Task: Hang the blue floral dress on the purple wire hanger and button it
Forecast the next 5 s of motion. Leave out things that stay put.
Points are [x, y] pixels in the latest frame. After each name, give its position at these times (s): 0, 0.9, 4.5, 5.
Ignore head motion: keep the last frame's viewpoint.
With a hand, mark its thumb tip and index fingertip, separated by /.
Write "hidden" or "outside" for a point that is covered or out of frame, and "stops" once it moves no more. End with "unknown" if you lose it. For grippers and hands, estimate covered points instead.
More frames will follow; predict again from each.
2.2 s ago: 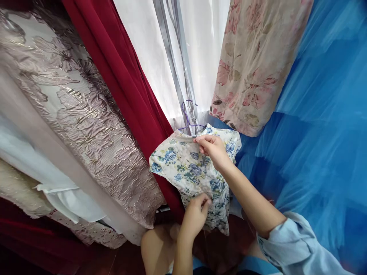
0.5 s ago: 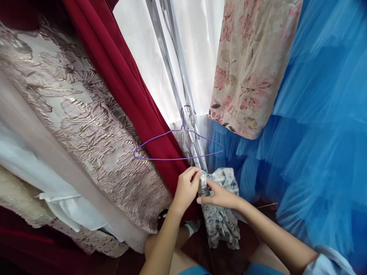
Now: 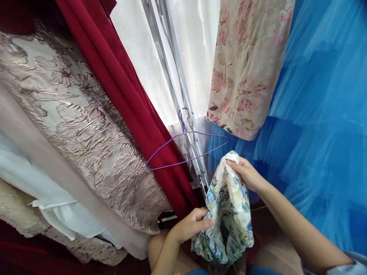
blue floral dress: [227, 214] [181, 192] [201, 185] [198, 176]
purple wire hanger: [186, 145] [184, 149] [195, 138] [195, 138]
left hand: [213, 219]/[216, 221] [145, 164]/[151, 167] unknown
right hand: [226, 162]/[225, 165] [204, 167]/[204, 173] [214, 228]/[208, 210] [218, 197]/[215, 195]

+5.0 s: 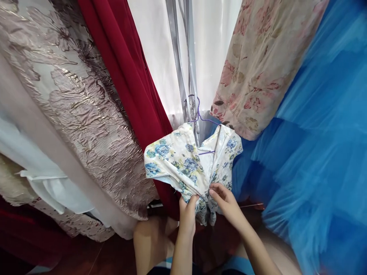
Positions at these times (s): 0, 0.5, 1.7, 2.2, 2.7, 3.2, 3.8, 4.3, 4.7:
blue floral dress: [194, 168] [196, 175] [199, 169] [199, 170] [204, 173] [197, 165] [223, 180] [215, 196] [220, 215]
left hand: [196, 194]/[191, 186] [191, 196]/[179, 188] [207, 202]/[208, 203] [201, 190]/[201, 188] [202, 133]/[202, 136] [143, 140]/[144, 145] [204, 172]/[206, 177] [209, 185]/[216, 175] [211, 199]/[207, 199]
right hand: [211, 191]/[209, 189] [209, 193]/[210, 200] [201, 133]/[202, 143] [201, 135]/[201, 141] [203, 139]/[206, 145] [207, 177]/[210, 181] [205, 191]/[199, 179] [210, 189]/[204, 187] [224, 204]/[218, 199]

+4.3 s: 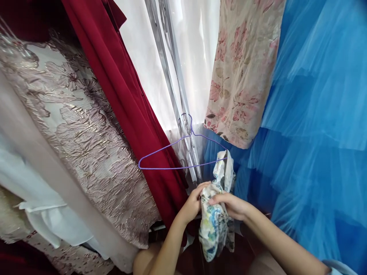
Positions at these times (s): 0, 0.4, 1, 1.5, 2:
blue floral dress: [217, 210] [224, 230] [193, 194] [192, 194] [194, 202]
left hand: [209, 199]/[215, 188] [214, 213]/[210, 214] [147, 176]/[152, 176] [151, 162]/[157, 160] [168, 152]/[174, 150]
right hand: [210, 203]/[204, 201] [225, 217]/[218, 212] [213, 156]/[210, 151] [214, 167]/[219, 168] [213, 175]/[219, 177]

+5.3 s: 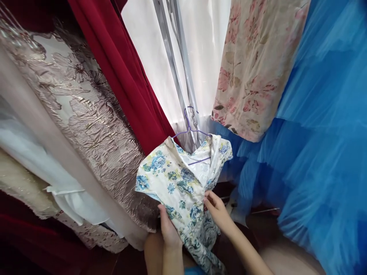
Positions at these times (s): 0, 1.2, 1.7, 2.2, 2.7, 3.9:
blue floral dress: [186, 191] [198, 178] [209, 177] [210, 177] [203, 178] [216, 221]
right hand: [203, 198]/[203, 203] [219, 214]/[224, 220] [223, 225]/[229, 227] [219, 199]/[219, 203] [200, 157]/[203, 165] [205, 203]/[205, 199]

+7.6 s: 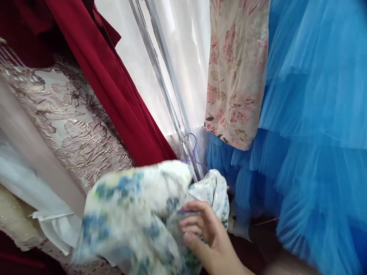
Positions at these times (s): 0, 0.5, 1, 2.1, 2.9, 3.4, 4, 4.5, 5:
blue floral dress: [163, 214] [185, 203] [200, 200] [198, 188] [199, 190] [195, 186] [199, 189] [206, 193] [224, 198]
right hand: [187, 244]/[188, 212] [226, 228]/[224, 218] [219, 214]/[217, 208] [210, 223]/[214, 232] [189, 163]/[192, 169] [196, 155]/[199, 161] [195, 163]/[202, 168] [209, 200]/[213, 204] [201, 206]/[195, 195]

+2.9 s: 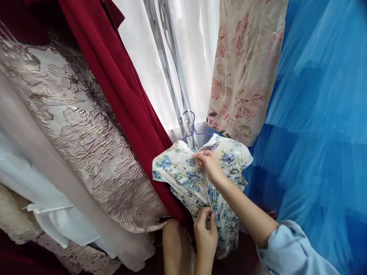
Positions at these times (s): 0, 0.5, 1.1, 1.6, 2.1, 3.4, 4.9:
blue floral dress: [204, 182] [200, 177] [206, 180] [209, 185] [228, 189] [195, 194] [208, 183]
purple wire hanger: [194, 135] [194, 135] [194, 135] [194, 135] [194, 135] [197, 146] [196, 131]
left hand: [212, 214]/[214, 213] [209, 203]/[207, 196] [190, 140]/[191, 142] [159, 173]/[162, 175] [219, 176]/[223, 178] [162, 157]/[168, 154] [169, 140]/[167, 139]
right hand: [195, 154]/[198, 161] [203, 147]/[205, 152] [201, 155]/[208, 160] [212, 191]/[217, 195] [205, 197]/[198, 186] [217, 161]/[217, 161] unknown

